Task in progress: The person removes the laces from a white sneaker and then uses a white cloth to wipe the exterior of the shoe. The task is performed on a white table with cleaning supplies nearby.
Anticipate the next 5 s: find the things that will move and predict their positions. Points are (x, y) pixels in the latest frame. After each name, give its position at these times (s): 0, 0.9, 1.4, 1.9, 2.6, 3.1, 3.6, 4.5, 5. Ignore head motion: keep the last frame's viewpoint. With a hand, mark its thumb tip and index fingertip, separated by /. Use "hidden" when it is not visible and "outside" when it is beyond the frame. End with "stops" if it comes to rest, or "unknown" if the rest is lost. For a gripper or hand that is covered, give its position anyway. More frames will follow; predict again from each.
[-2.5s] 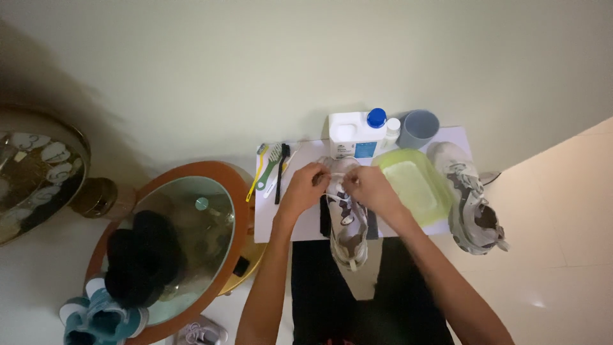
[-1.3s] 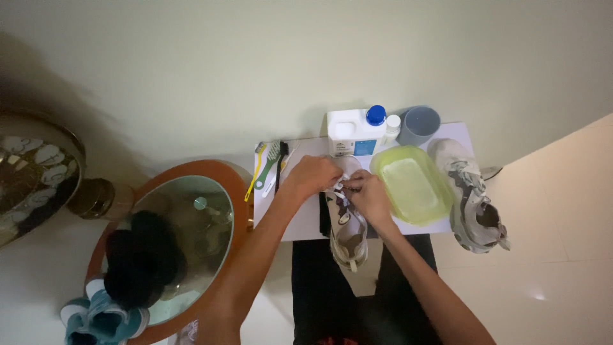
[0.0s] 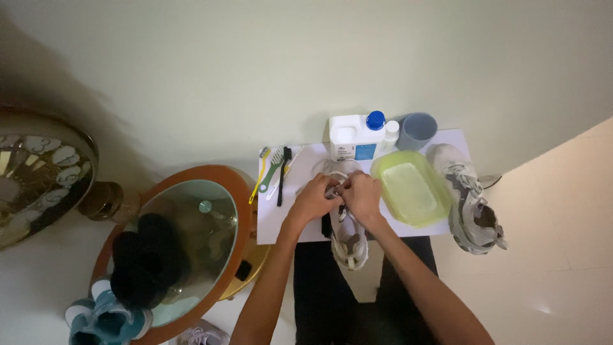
left hand: (343, 197)/(338, 182) (343, 190)/(337, 184) (340, 184)/(336, 185) (338, 184)/(335, 185) (336, 183)/(334, 188) (338, 187)/(333, 183) (332, 189)/(330, 182) (336, 186)/(330, 187) (340, 187)/(334, 185)
right hand: (341, 187)/(342, 190) (345, 186)/(347, 183) (347, 183)/(347, 179) (344, 178)/(348, 179) (343, 188)/(346, 190) (343, 194)/(345, 192) (343, 192)/(349, 190) (343, 199)/(350, 192) (353, 202)/(351, 204)

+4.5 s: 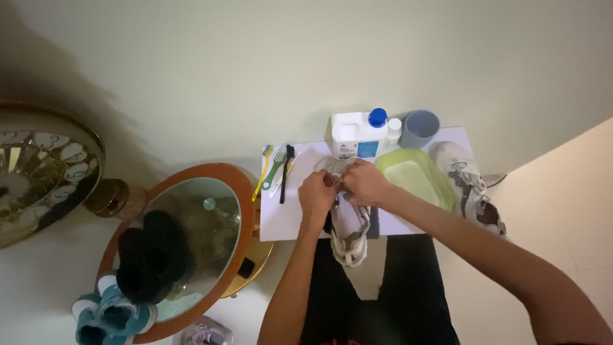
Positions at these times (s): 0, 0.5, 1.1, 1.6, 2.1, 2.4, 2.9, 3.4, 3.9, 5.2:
white shoelace: (338, 176) (344, 183) (356, 190) (338, 176) (339, 175) (375, 184) (351, 179) (359, 154) (335, 150) (328, 143)
left hand: (337, 183)/(331, 184) (341, 184)/(335, 182) (338, 183)/(333, 183) (335, 182)/(330, 183) (332, 179)/(319, 175) (334, 181)/(328, 182) (327, 180)/(329, 179) (326, 157)/(330, 159) (315, 122)/(328, 122) (326, 108)/(336, 87)
right hand: (345, 196)/(352, 189) (353, 198)/(351, 200) (385, 189)/(385, 197) (347, 188)/(355, 185) (343, 195)/(349, 195) (388, 179)/(382, 177) (367, 163)/(359, 169) (396, 123)/(389, 139) (361, 166)/(359, 168) (330, 192)/(328, 178)

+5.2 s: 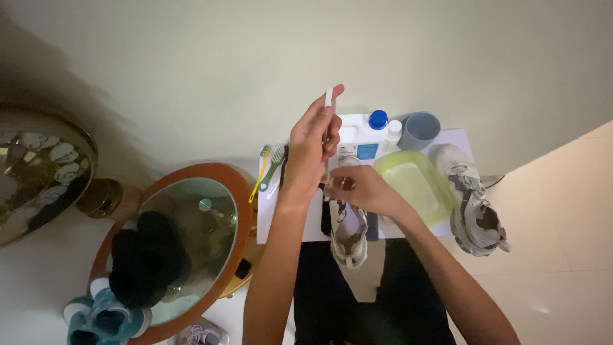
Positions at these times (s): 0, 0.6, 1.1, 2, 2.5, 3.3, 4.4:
white shoelace: (329, 144) (346, 176) (341, 177) (340, 183) (342, 182) (343, 183) (349, 183)
left hand: (328, 109)/(338, 87) (340, 174)/(343, 172) (334, 171)/(334, 170) (337, 173)/(335, 169) (340, 173)/(338, 170) (337, 180)/(336, 178) (346, 194)/(335, 178)
right hand: (329, 194)/(327, 179) (348, 167)/(347, 170) (348, 180)/(346, 178) (344, 192)/(341, 186) (343, 191)/(341, 186) (346, 189)/(343, 186) (364, 181)/(366, 189)

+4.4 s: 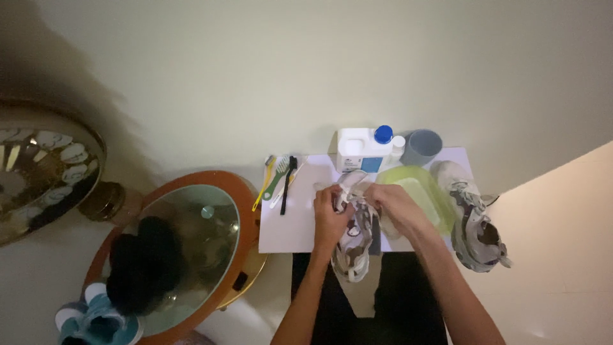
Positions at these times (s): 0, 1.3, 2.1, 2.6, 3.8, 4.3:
white shoelace: (355, 194) (348, 192) (335, 185) (353, 195) (346, 170) (348, 185)
left hand: (351, 204)/(341, 188) (336, 189)/(340, 187) (343, 183)/(329, 158) (328, 198)/(333, 183) (313, 145)/(321, 139) (328, 193)/(322, 182)
right hand: (370, 192)/(371, 200) (351, 201)/(356, 184) (349, 188)/(326, 169) (370, 200)/(370, 197) (397, 188)/(388, 191) (387, 184)/(378, 186)

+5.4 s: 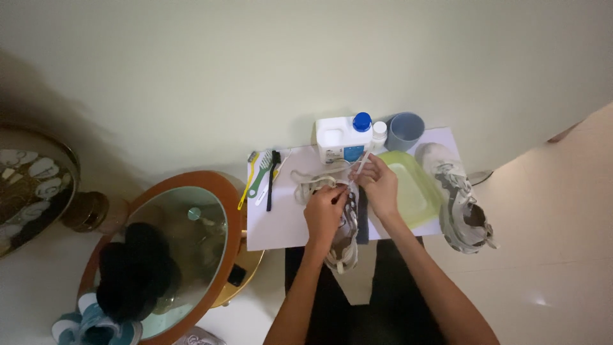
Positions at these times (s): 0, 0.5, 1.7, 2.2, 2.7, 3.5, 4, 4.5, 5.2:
white shoelace: (335, 178) (336, 175) (338, 177) (338, 176) (339, 176) (334, 176) (331, 180) (310, 224) (323, 169)
left hand: (345, 190)/(345, 187) (357, 188)/(344, 183) (349, 194)/(344, 185) (349, 194)/(344, 184) (352, 195)/(344, 185) (347, 184)/(346, 190) (340, 186)/(341, 187) (223, 318)/(203, 282) (294, 134)/(302, 136)
right hand: (356, 179)/(369, 152) (355, 183)/(361, 154) (351, 183)/(358, 156) (349, 186)/(354, 160) (355, 187)/(358, 164) (356, 193)/(356, 166) (346, 200)/(352, 166) (341, 195)/(343, 176) (338, 200)/(326, 179)

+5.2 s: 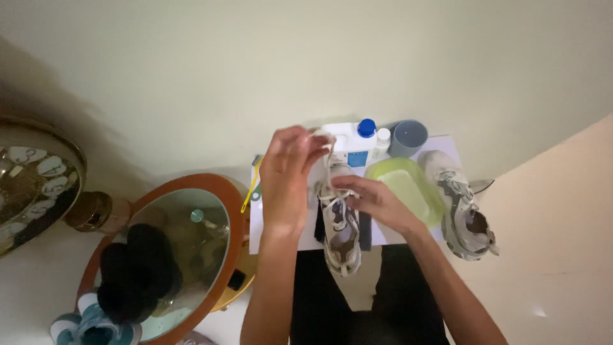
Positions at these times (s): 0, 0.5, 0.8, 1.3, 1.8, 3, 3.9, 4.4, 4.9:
white shoelace: (329, 172) (336, 160) (342, 178) (338, 175) (341, 190) stops
left hand: (304, 136)/(312, 138) (317, 182)/(319, 179) (335, 196)/(333, 196) (332, 175)/(322, 177) (352, 225)/(342, 213) (329, 218)/(328, 216) (329, 185)/(332, 187) (340, 191)/(342, 188) (339, 191)/(342, 185)
right hand: (344, 202)/(332, 182) (375, 102)/(366, 81) (331, 138)/(323, 134) (321, 133)/(313, 129) (355, 247)/(356, 252) (359, 215)/(366, 216) (353, 197)/(349, 212) (353, 207)/(342, 208) (354, 206)/(338, 207)

